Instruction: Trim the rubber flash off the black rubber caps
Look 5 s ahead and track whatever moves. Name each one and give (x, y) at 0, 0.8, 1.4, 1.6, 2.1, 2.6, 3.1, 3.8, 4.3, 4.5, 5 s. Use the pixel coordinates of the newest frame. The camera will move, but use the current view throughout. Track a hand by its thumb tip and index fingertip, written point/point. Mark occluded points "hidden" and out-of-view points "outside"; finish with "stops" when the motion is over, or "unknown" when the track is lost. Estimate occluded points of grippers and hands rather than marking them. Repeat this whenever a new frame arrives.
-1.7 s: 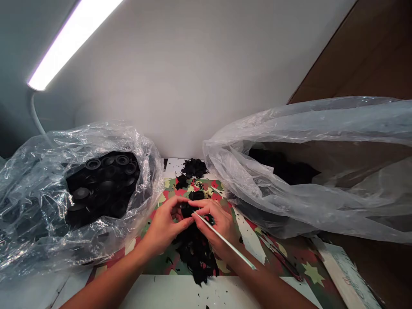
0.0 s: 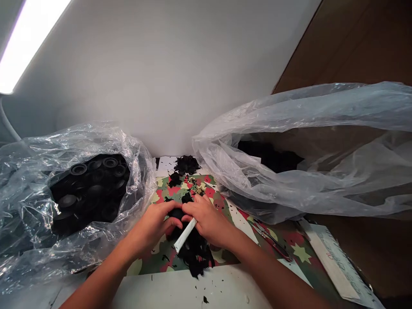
black rubber cap: (177, 214) (172, 203) (181, 208) (181, 208) (184, 210) (180, 210) (182, 216) (179, 222) (176, 211) (179, 212) (188, 213)
white stick tool: (185, 234) (177, 257) (211, 214) (214, 216) (217, 202) (206, 214) (188, 239) (197, 270) (195, 221) (200, 228) (201, 209)
left hand: (181, 221)/(186, 215) (164, 195)/(170, 195) (188, 216)/(187, 200) (185, 214)/(182, 200) (187, 223)/(190, 203) (191, 222)/(188, 203) (185, 221)/(190, 210) (189, 222)/(186, 229) (177, 213)/(181, 211) (178, 212)/(180, 213) (187, 217)/(187, 213)
right hand: (184, 214)/(190, 223) (171, 229)/(180, 236) (188, 205)/(191, 219) (189, 207)/(190, 220) (191, 202)/(194, 218) (183, 211)/(188, 220) (180, 221)/(184, 215) (191, 227)/(198, 243) (191, 206)/(192, 215) (187, 210)/(182, 211) (198, 210)/(196, 212)

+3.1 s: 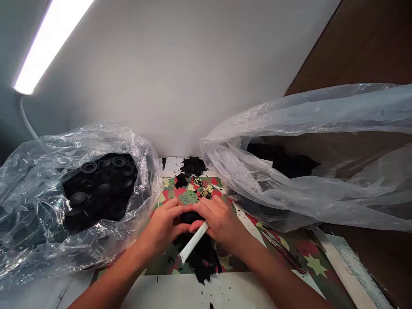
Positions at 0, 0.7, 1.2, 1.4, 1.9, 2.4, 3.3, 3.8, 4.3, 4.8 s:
black rubber cap: (189, 217) (186, 223) (183, 212) (186, 214) (195, 215) (185, 210) (193, 217) (189, 211) (189, 213) (178, 204)
white stick tool: (194, 241) (205, 274) (202, 223) (208, 230) (209, 212) (212, 196) (199, 213) (185, 221) (194, 210) (202, 208)
left hand: (192, 222)/(197, 212) (197, 224)/(193, 231) (184, 214)/(188, 213) (184, 213)/(187, 215) (194, 219)/(195, 215) (189, 212)/(188, 206) (193, 212)/(193, 206) (197, 212)/(193, 209) (195, 215)/(196, 212) (173, 199)/(180, 194)
right hand: (187, 223)/(191, 216) (199, 229)/(205, 246) (198, 208)/(199, 217) (194, 212)/(189, 212) (206, 212)/(203, 214) (198, 198)/(200, 210) (195, 206)/(194, 209) (197, 206)/(196, 217) (196, 211)/(195, 217) (197, 207)/(195, 212)

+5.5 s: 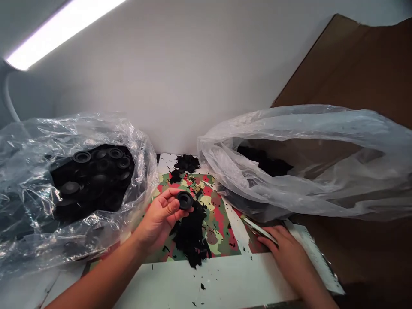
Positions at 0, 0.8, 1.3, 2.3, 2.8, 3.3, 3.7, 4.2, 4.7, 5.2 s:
black rubber cap: (184, 201) (191, 208) (191, 211) (192, 213) (193, 213) (193, 213) (195, 215) (195, 215) (197, 218) (197, 221)
white stick tool: (260, 230) (240, 212) (221, 225) (216, 236) (216, 237) (219, 236) (221, 238) (219, 244) stops
metal snips: (256, 230) (223, 209) (206, 204) (201, 204) (202, 203) (204, 203) (204, 205) (206, 205) (206, 207) (207, 210)
left hand: (181, 201)/(182, 197) (198, 217)/(191, 202) (199, 223)/(190, 206) (201, 224)/(191, 213) (201, 227)/(190, 214) (201, 225)/(193, 211) (200, 232)/(195, 213) (203, 227)/(196, 215) (203, 233)/(196, 219) (205, 234)/(203, 222)
right hand: (263, 235)/(259, 234) (224, 211)/(212, 205) (206, 210)/(199, 198) (207, 212)/(198, 203) (208, 211)/(198, 202) (210, 211)/(199, 201) (208, 213)/(199, 204) (212, 213)/(200, 206) (210, 215)/(200, 208) (210, 218)/(200, 211)

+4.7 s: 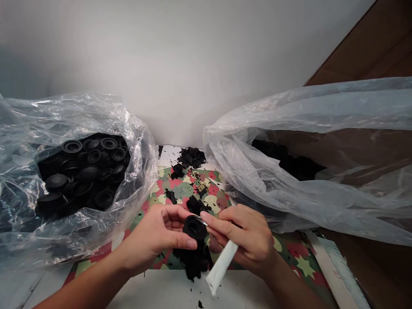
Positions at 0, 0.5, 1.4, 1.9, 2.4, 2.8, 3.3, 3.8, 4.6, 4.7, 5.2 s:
white stick tool: (222, 266) (223, 269) (250, 203) (235, 257) (233, 262) (231, 273) (257, 224) (239, 258) (234, 263) (236, 264) (231, 271)
metal snips: (206, 223) (207, 227) (226, 201) (214, 225) (211, 226) (211, 231) (235, 218) (217, 227) (216, 229) (215, 229) (208, 229)
left hand: (201, 251)/(194, 229) (203, 253)/(202, 235) (201, 257)/(206, 226) (200, 244)/(193, 223) (202, 245)/(194, 228) (201, 250)/(194, 233) (202, 243)/(196, 229) (202, 243)/(203, 224) (205, 246)/(211, 234) stops
right hand: (211, 224)/(199, 215) (211, 229)/(200, 218) (221, 204)/(213, 192) (216, 226)/(203, 215) (213, 228)/(201, 217) (216, 232)/(202, 223) (218, 215)/(211, 203) (214, 226)/(204, 213) (215, 231)/(204, 219) (216, 231)/(204, 219) (214, 230)/(203, 222)

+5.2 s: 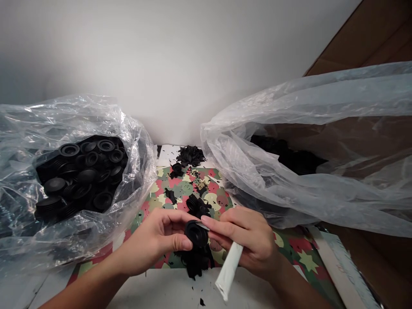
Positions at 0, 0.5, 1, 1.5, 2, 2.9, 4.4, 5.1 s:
black rubber cap: (196, 233) (197, 233) (187, 220) (190, 230) (191, 234) (184, 214) (187, 221) (188, 222)
white stick tool: (229, 270) (262, 247) (238, 246) (224, 259) (223, 266) (256, 206) (219, 233) (217, 248)
metal snips: (206, 227) (234, 224) (216, 222) (204, 225) (204, 229) (237, 205) (203, 219) (203, 221)
left hand: (201, 246)/(208, 234) (202, 249)/(201, 235) (200, 240)/(193, 210) (202, 254)/(198, 226) (201, 261)/(199, 232) (196, 233)/(195, 200) (199, 235)/(193, 196) (201, 239)/(192, 204)
right hand: (212, 229)/(200, 221) (220, 220)/(210, 212) (212, 221)/(203, 209) (207, 226)/(195, 218) (209, 230)/(197, 221) (225, 201)/(217, 192) (204, 221)/(193, 211) (206, 220)/(193, 214)

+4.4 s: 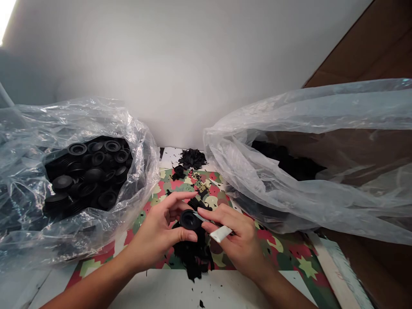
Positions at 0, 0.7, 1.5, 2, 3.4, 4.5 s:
white stick tool: (221, 233) (218, 248) (220, 250) (221, 250) (218, 253) (237, 206)
metal snips: (205, 220) (206, 221) (204, 221) (205, 222) (205, 225) (235, 212)
left hand: (201, 235)/(196, 197) (203, 238)/(194, 204) (203, 239)/(194, 208) (200, 238)/(195, 206) (193, 237)/(198, 207) (192, 238)/(194, 199)
right hand: (206, 221)/(196, 211) (208, 221)/(196, 214) (208, 223)/(197, 215) (209, 223)/(198, 214) (208, 223)/(195, 218) (225, 208)/(220, 202)

